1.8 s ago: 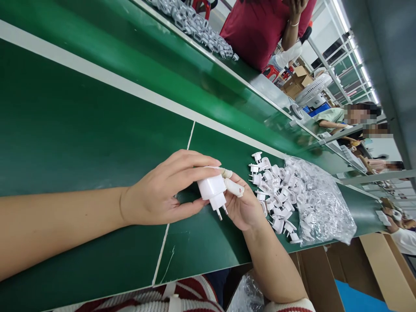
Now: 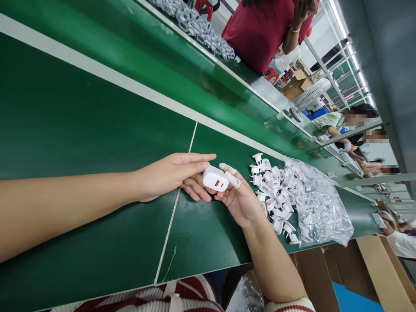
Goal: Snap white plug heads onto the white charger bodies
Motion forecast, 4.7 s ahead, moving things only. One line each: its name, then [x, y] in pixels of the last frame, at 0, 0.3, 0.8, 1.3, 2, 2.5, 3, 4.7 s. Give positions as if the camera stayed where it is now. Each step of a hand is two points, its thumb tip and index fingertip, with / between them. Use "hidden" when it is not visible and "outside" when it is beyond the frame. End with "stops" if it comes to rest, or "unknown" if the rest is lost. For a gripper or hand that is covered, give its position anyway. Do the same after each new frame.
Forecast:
white charger with plug head: [215, 179] [214, 177] [220, 179] [227, 183] hidden hidden hidden hidden
left hand: [212, 163]/[214, 157] [218, 168]/[224, 162] [208, 186]/[212, 176] [214, 182]/[205, 168] [210, 133]/[194, 114] unknown
right hand: [226, 172]/[220, 166] [227, 174]/[227, 167] [231, 182]/[233, 180] [228, 181]/[237, 177] [236, 216]/[256, 179] [250, 221]/[268, 214] [256, 201]/[262, 190] [269, 184]/[273, 159]

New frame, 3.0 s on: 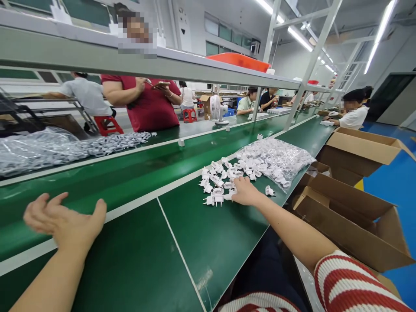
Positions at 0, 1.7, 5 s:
white two-pin plug head: hidden [205, 178] [186, 234]
right hand: [233, 196]/[231, 186] [208, 187]/[205, 171] [196, 241]/[174, 229]

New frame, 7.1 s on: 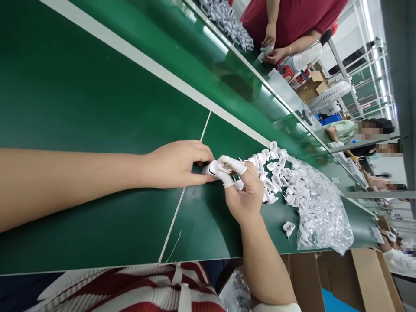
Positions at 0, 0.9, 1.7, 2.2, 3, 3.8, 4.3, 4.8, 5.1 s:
white charger body: [211, 170] [204, 169] [219, 168] [240, 177] [230, 171] [208, 180] [212, 181] [248, 183] [251, 184]
white two-pin plug head: [220, 166] hidden [228, 164] hidden [234, 151] [211, 163] [213, 163] [244, 163] [250, 164]
left hand: [217, 178]/[213, 172] [215, 176]/[212, 171] [221, 173]/[214, 169] [231, 166]/[227, 172] [228, 164]/[220, 180] [221, 144]/[198, 183] [214, 150]/[207, 184] [220, 184]/[221, 179] [226, 176]/[220, 170]
right hand: [224, 171]/[221, 158] [225, 169]/[219, 162] [214, 177]/[250, 143] [223, 185]/[245, 157] [210, 192]/[233, 164] [198, 204]/[220, 171] [197, 207]/[226, 174] [206, 198]/[243, 165] [214, 188]/[240, 155]

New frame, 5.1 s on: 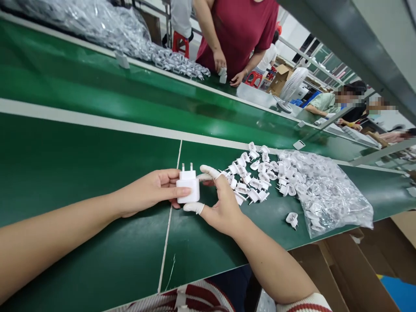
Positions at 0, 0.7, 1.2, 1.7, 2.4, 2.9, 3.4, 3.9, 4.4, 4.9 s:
white charger body: [188, 191] [164, 109] [56, 88] stops
white two-pin plug head: [188, 175] [163, 100] [42, 74] stops
white two-pin plug head: hidden [220, 181] [215, 183] [201, 188] [190, 191] [183, 202] [183, 213] [184, 211] [180, 231] [210, 197]
left hand: [196, 189]/[196, 186] [170, 116]/[157, 105] [196, 189]/[196, 165] [197, 194]/[202, 192] [187, 184]/[199, 160] [188, 181]/[193, 159] [187, 190]/[201, 166] [186, 183]/[191, 154] [189, 198]/[202, 181] [223, 150]/[223, 141]
right hand: [186, 203]/[202, 167] [223, 186]/[219, 171] [222, 191]/[208, 176] [196, 195]/[192, 172] [195, 191]/[191, 185] [183, 197]/[190, 193] [182, 205]/[190, 200] [181, 208]/[191, 200] [164, 241]/[176, 217] [211, 200]/[204, 186]

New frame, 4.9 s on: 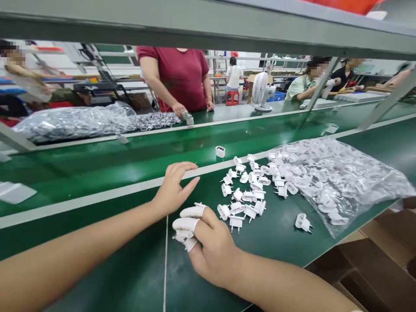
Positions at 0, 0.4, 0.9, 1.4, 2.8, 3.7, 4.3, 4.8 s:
white two-pin plug head: [182, 234] [187, 221] [203, 199] [146, 232] [111, 259] [105, 264] [110, 245] [104, 247]
white charger body: [220, 152] [215, 152] [159, 216] [162, 241] [155, 245] [146, 251] [122, 254] [95, 271]
left hand: [196, 178]/[196, 170] [222, 154]/[214, 148] [170, 216]/[179, 197] [179, 245]/[179, 226] [178, 243]/[181, 235] [177, 242]/[181, 234] [165, 245]/[175, 231] [145, 235]/[170, 243]
right hand: [186, 236]/[169, 227] [194, 226]/[180, 215] [198, 193]/[201, 190] [175, 222]/[181, 210] [176, 232]/[170, 224] [169, 234]/[162, 234] [167, 244]/[166, 216] [163, 259]/[151, 232]

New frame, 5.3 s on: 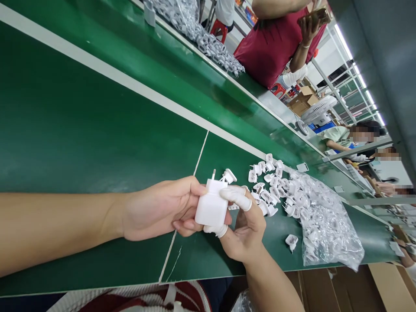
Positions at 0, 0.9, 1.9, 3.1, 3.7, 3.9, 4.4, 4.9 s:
white two-pin plug head: [216, 186] [206, 171] [191, 92] [153, 58] stops
white charger body: [211, 210] [202, 189] [191, 97] [154, 72] stops
white charger body: hidden hidden [305, 169] [261, 174] [212, 190] [210, 189] stops
white two-pin plug head: hidden hidden [214, 195] [243, 182] [230, 186] [232, 185] [231, 187] [217, 190]
left hand: [212, 189]/[224, 224] [208, 174]/[227, 187] [230, 116]/[219, 98] [237, 172]/[242, 150] [217, 208]/[221, 176] [216, 204]/[214, 186] [215, 204]/[216, 191] [216, 203]/[213, 191]
right hand: [214, 218]/[223, 195] [220, 211]/[247, 179] [222, 203]/[216, 191] [241, 181]/[241, 172] [228, 188]/[233, 178] [234, 183]/[235, 173] [232, 188]/[241, 171] [224, 192]/[221, 182]

